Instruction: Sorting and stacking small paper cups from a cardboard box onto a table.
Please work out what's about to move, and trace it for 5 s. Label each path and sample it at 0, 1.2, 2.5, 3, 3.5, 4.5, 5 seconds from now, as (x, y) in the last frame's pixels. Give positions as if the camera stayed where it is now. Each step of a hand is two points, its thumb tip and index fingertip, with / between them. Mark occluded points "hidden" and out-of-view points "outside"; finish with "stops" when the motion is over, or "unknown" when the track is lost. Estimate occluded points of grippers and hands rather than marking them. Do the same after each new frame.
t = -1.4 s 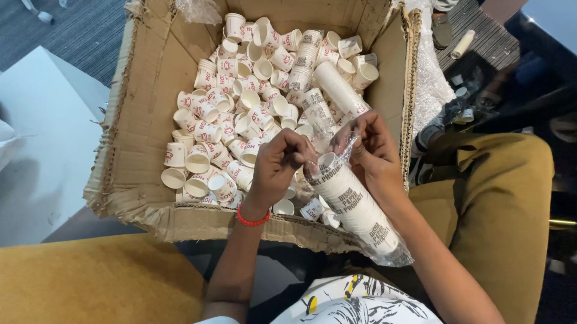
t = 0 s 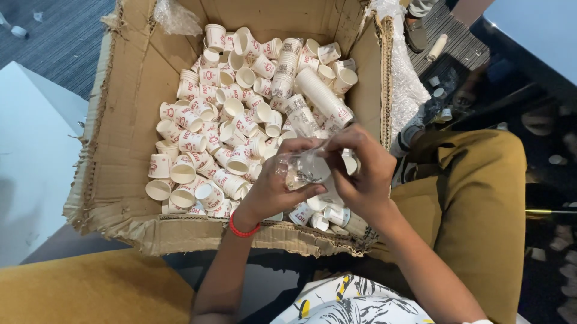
plastic-wrapped sleeve of paper cups: (311, 171) (325, 159) (281, 106) (321, 57) (546, 146) outside outside
plastic-wrapped sleeve of paper cups: (323, 97) (323, 97) (305, 89) (331, 92) outside outside outside
plastic-wrapped sleeve of paper cups: (301, 117) (301, 117) (268, 102) hidden hidden outside outside
left hand: (324, 193)/(314, 145) (322, 183)/(326, 152) (291, 131)/(281, 124) (262, 119)/(260, 113) unknown
right hand: (332, 153)/(334, 146) (312, 181)/(311, 161) (303, 132)/(314, 96) (364, 120)/(379, 77) outside outside outside

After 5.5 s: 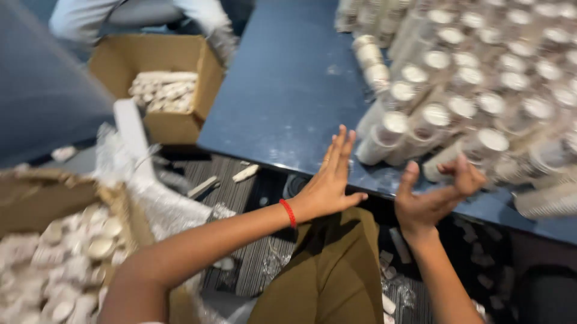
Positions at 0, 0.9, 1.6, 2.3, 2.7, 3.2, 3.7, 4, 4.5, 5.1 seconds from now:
plastic-wrapped sleeve of paper cups: hidden (62, 250) (29, 294) (52, 294) (65, 305) (40, 297) (62, 138) (256, 50) (301, 69) (296, 80)
left hand: (364, 194)/(338, 131) (111, 262)/(70, 238) (72, 305)/(39, 301) (68, 305)/(89, 288) (82, 311)/(104, 296) (46, 313)/(75, 300) (66, 171)/(106, 157) (259, 62)/(279, 67) (315, 92)/(309, 87) (313, 106)/(300, 90)
right hand: (409, 166)/(456, 159) outside/(111, 321) (98, 280)/(91, 240) (105, 259)/(134, 217) (109, 280)/(142, 229) (69, 315)/(102, 266) (112, 182)/(123, 143) (275, 86)/(288, 62) (318, 108)/(331, 69) (330, 114)/(340, 91)

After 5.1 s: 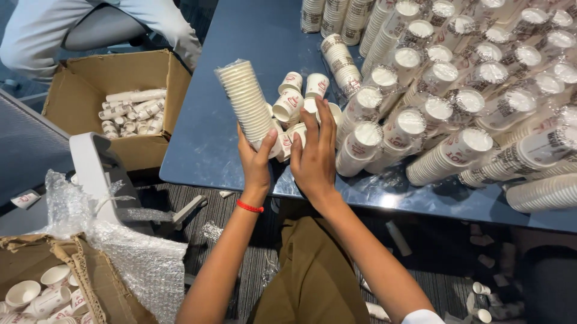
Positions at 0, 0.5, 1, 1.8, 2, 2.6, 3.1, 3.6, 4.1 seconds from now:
plastic-wrapped sleeve of paper cups: (248, 106) (270, 113) (308, 167) (451, 197) (490, 237) (411, 160) stops
small white paper cup with red print: (281, 144) (281, 144) (281, 144) (288, 130) (289, 134) (276, 139) (279, 148) (297, 160) hidden
small white paper cup with red print: hidden (319, 139) (319, 139) (319, 139) (319, 139) (319, 139) (308, 134) (319, 151) hidden
left hand: (273, 131)/(259, 111) (297, 142)/(270, 111) (261, 134)/(257, 106) (289, 145)/(276, 120) (288, 146)/(275, 125) (289, 158)/(279, 128) (294, 167)/(291, 143) (307, 172)/(293, 152) (289, 175)/(288, 154)
right hand: (295, 136)/(301, 110) (286, 166)/(301, 120) (301, 190)/(314, 156) (405, 220)/(465, 216) (480, 255)/(537, 263) (387, 178)/(427, 170) (306, 155)/(301, 136) (321, 159)/(331, 142) (290, 167)/(281, 131)

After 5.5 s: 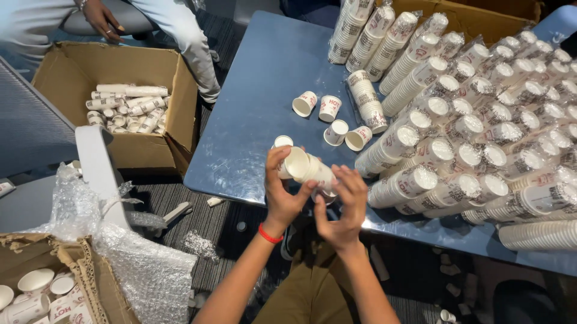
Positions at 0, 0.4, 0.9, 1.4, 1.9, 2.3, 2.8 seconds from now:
small white paper cup with red print: (294, 164) (295, 168) (331, 182) (327, 189) (325, 189) hidden hidden
short stack of white paper cups: (323, 176) (387, 181) (366, 182) (345, 184) (324, 185) stops
small white paper cup with red print: (283, 144) (283, 144) (283, 144) (283, 144) (283, 146) (326, 175) (326, 181)
left hand: (317, 177)/(288, 150) (303, 180)/(292, 154) (328, 184)/(325, 166) (330, 204)/(317, 163) (295, 166)/(295, 145) (327, 183)/(328, 158) (334, 193)/(326, 156)
right hand: (327, 192)/(340, 177) (373, 194)/(381, 177) (324, 188)/(343, 161) (306, 206)/(331, 168) (323, 209)/(348, 174) (323, 205)/(348, 170) (323, 209)/(347, 176)

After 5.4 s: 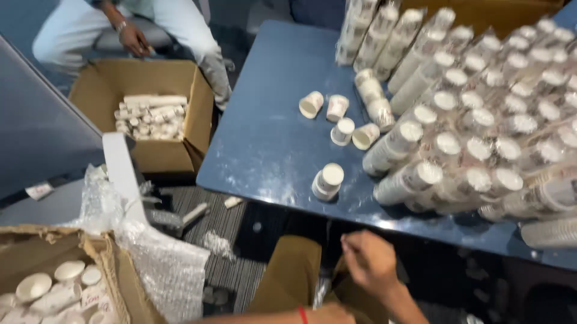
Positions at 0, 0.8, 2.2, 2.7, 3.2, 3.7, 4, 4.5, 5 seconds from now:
small white paper cup with red print: (366, 136) (357, 134) (331, 175) (328, 181) (328, 181) (328, 181) (328, 181) hidden hidden
small white paper cup with red print: (343, 131) (343, 131) hidden hidden (271, 197) (290, 234) (318, 253) (351, 244) (348, 255)
small white paper cup with red print: (336, 108) (336, 108) (290, 153) (284, 158) (281, 173) (276, 189) (280, 196) (356, 164) (339, 202)
small white paper cup with red print: (311, 104) (311, 104) (274, 150) (276, 156) (270, 167) (259, 173) (262, 175) (348, 148) (314, 177)
right hand: (347, 235)/(348, 232) (356, 151)/(352, 119) (321, 180)/(328, 161) (315, 198)/(337, 177) (278, 218)/(282, 187) (283, 228)/(282, 213) (323, 253)/(311, 229) (365, 245)/(354, 225) (354, 264)/(359, 226)

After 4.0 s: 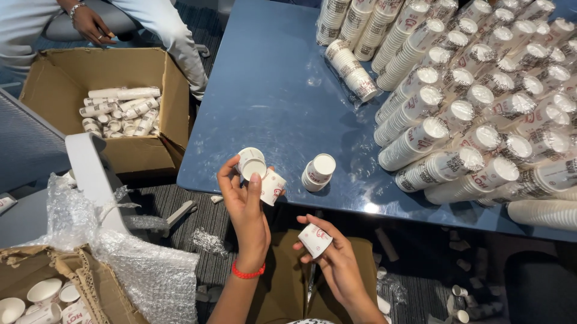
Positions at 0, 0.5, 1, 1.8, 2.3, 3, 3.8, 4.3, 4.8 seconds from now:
small white paper cup with red print: (315, 240) (348, 228) (347, 240) (373, 224) (356, 204) (357, 200) (326, 178) (339, 158) (339, 158)
small white paper cup with red print: (272, 186) (353, 146) (337, 188) (386, 184) (352, 165) (339, 173) hidden hidden hidden
small white paper cup with red print: (252, 165) (342, 130) (308, 163) (323, 163) (331, 171) hidden hidden hidden hidden
left hand: (256, 176)/(240, 157) (344, 158)/(352, 126) (324, 182)/(295, 155) (338, 175)/(313, 149) (346, 185)/(334, 150) (350, 188)/(334, 157) (332, 185)/(330, 166) (315, 206)/(299, 169) (252, 247)/(244, 242)
right hand: (320, 240)/(307, 217) (363, 229)/(349, 209) (354, 249)/(356, 210) (372, 231)/(378, 195) (352, 213)/(338, 176) (347, 218)/(329, 184) (328, 184)/(319, 157) (324, 203)/(327, 192) (185, 270)/(178, 255)

